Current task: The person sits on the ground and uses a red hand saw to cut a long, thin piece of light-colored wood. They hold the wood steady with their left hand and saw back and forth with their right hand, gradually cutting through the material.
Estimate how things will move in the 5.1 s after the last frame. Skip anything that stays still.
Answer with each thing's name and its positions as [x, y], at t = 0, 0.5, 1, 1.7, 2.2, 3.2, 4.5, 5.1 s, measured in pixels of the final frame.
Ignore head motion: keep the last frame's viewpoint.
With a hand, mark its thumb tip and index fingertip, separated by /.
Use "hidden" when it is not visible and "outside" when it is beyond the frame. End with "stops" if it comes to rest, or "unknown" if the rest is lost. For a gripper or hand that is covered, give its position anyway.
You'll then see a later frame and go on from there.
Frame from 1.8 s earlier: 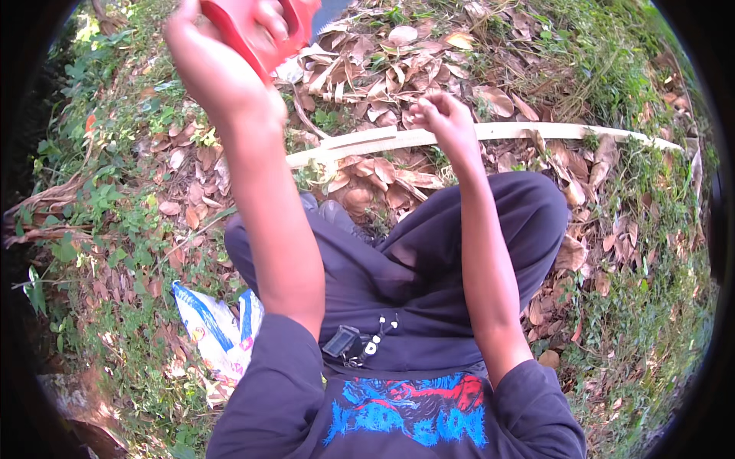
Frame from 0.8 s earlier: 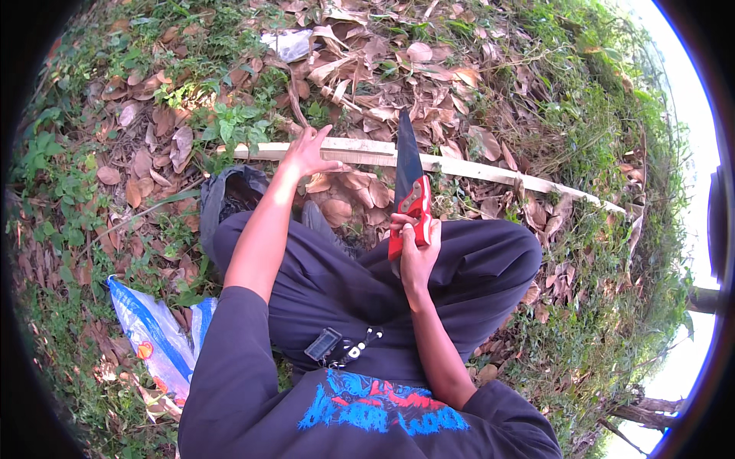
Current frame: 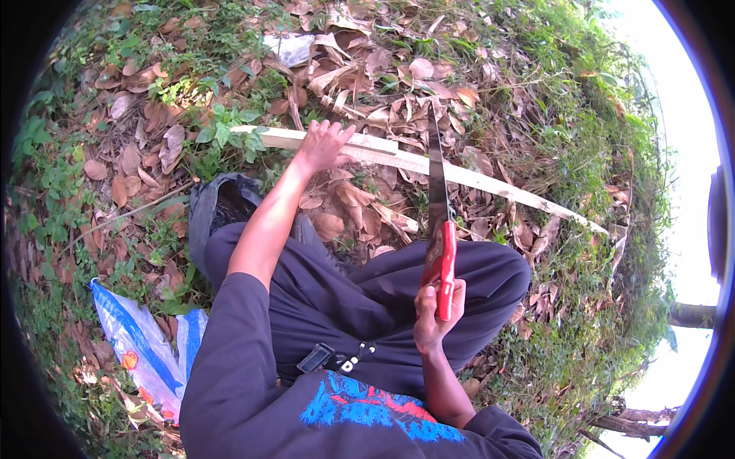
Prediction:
red-handled hand saw: [441, 218] [399, 219] [403, 221] [416, 249] [407, 241] [410, 240] [428, 239] [404, 224]
left hand: [353, 161]/[351, 127] [352, 161]/[353, 127] [351, 160]/[351, 128] [351, 160]/[349, 128] [351, 160]/[348, 130] [340, 170]/[343, 147] [346, 166]/[348, 153] [353, 166]/[345, 153]
right hand: [427, 287]/[434, 290] [387, 269]/[394, 272] [387, 273]/[391, 269] [405, 302]/[406, 297] [395, 293]/[395, 288] [388, 298]/[388, 290] [406, 299]/[404, 289] [388, 279]/[385, 271]

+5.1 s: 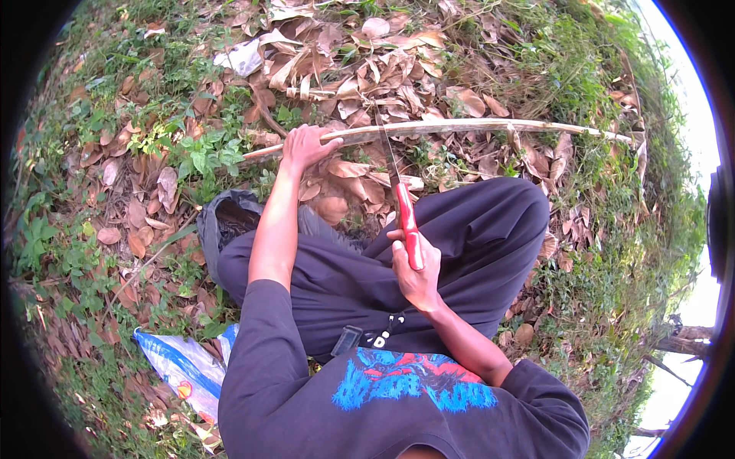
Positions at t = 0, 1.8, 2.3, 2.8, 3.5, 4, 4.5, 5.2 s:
red-handled hand saw: [397, 184] [423, 186] [409, 192] [400, 187] [400, 192] [398, 181] [396, 199] [391, 189]
right hand: [396, 243]/[392, 236] [420, 246]/[414, 237] [405, 249]/[400, 242] [395, 243]/[392, 238] [397, 248]/[393, 244] [394, 234]/[390, 230] [394, 254]/[390, 250] [386, 241]/[384, 236]

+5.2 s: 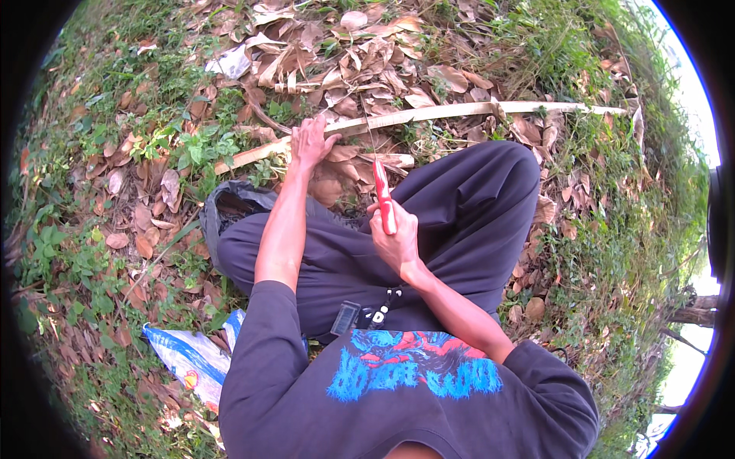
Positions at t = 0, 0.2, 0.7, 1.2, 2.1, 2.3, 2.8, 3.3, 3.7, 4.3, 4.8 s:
red-handled hand saw: [377, 162] [374, 146] [378, 141] [381, 165] [372, 132] [374, 157] [374, 142] [373, 138] [380, 164] [378, 138] [374, 158]
left hand: [339, 136]/[324, 123] [339, 136]/[324, 122] [339, 135]/[325, 123] [339, 133]/[324, 122] [346, 137]/[332, 119] [343, 134]/[330, 117] [343, 135]/[332, 119] [343, 135]/[330, 118] [341, 137]/[330, 120] [347, 138]/[333, 119] [356, 127]/[337, 118]
right hand: [377, 213]/[375, 209] [376, 194]/[374, 192] [380, 189]/[377, 187] [382, 218]/[380, 213] [371, 178]/[369, 177] [373, 211]/[373, 207] [373, 193]/[374, 191] [372, 187]/[372, 184] [382, 217]/[378, 213] [384, 187]/[381, 188] [377, 209]/[372, 212]

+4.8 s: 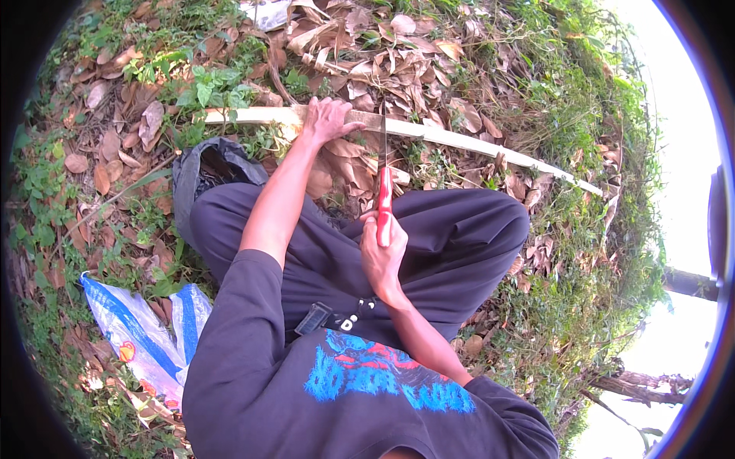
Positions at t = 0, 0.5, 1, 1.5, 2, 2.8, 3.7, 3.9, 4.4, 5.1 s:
red-handled hand saw: [384, 168] [389, 159] [385, 152] [393, 155] [393, 175] [396, 155] [398, 176] [394, 160] [391, 164] [392, 140]
left hand: [363, 127]/[346, 110] [363, 134]/[348, 112] [360, 132]/[347, 109] [356, 134]/[346, 110] [351, 136]/[343, 111] [351, 137]/[346, 110] [359, 138]/[353, 113] [356, 138]/[350, 114] [353, 140]/[348, 117] [348, 139]/[344, 118]
right hand: [371, 218]/[364, 220] [383, 204]/[374, 205] [370, 200]/[365, 200] [386, 203]/[378, 203] [377, 228]/[376, 228] [385, 202]/[383, 206] [394, 223]/[385, 221] [392, 198]/[383, 198] [383, 215]/[376, 212] [379, 177]/[380, 188]

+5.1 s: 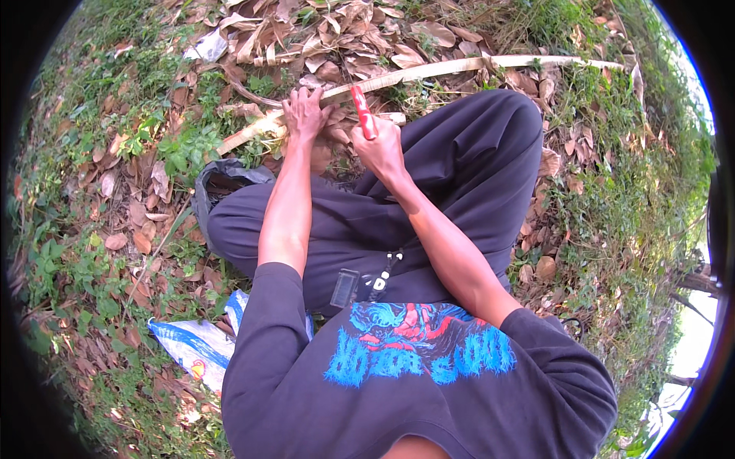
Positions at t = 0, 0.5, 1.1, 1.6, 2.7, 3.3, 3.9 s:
red-handled hand saw: [354, 88] [364, 114] [362, 109] [369, 123] [361, 106] [361, 115] [369, 111]
right hand: [359, 127]/[366, 137] [370, 164]/[372, 168] [365, 160]/[370, 165] [372, 179]/[376, 183] [363, 157]/[368, 162] [364, 166]/[366, 168] [379, 162]/[374, 164]

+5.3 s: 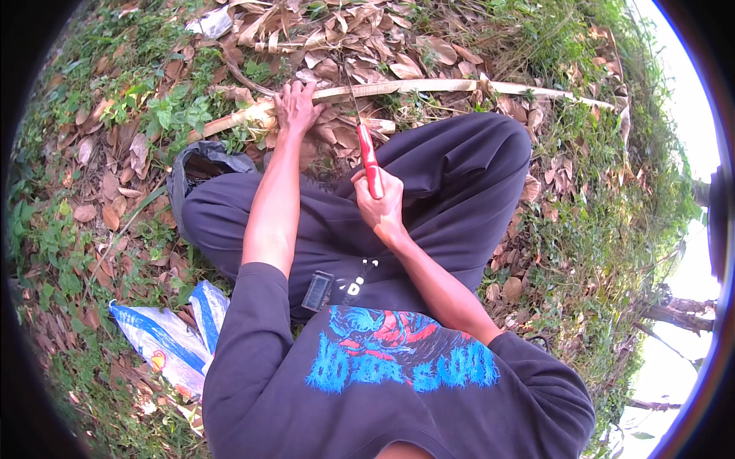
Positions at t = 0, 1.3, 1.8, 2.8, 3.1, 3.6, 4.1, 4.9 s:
red-handled hand saw: [361, 125] [356, 100] [355, 94] [359, 130] [357, 92] [358, 96] [367, 114] [361, 107]
left hand: [324, 107]/[313, 87] [316, 107]/[308, 89] [315, 106]/[304, 88] [317, 102]/[304, 86] [318, 103]/[304, 88] [318, 105]/[303, 83] [318, 92]/[312, 71] [322, 91]/[315, 67]
right hand: [361, 179]/[357, 180] [352, 149]/[356, 157] [348, 141]/[352, 147] [352, 180]/[357, 186] [348, 137]/[353, 143] [350, 144]/[355, 150] [368, 185]/[366, 185] [357, 161]/[354, 161]

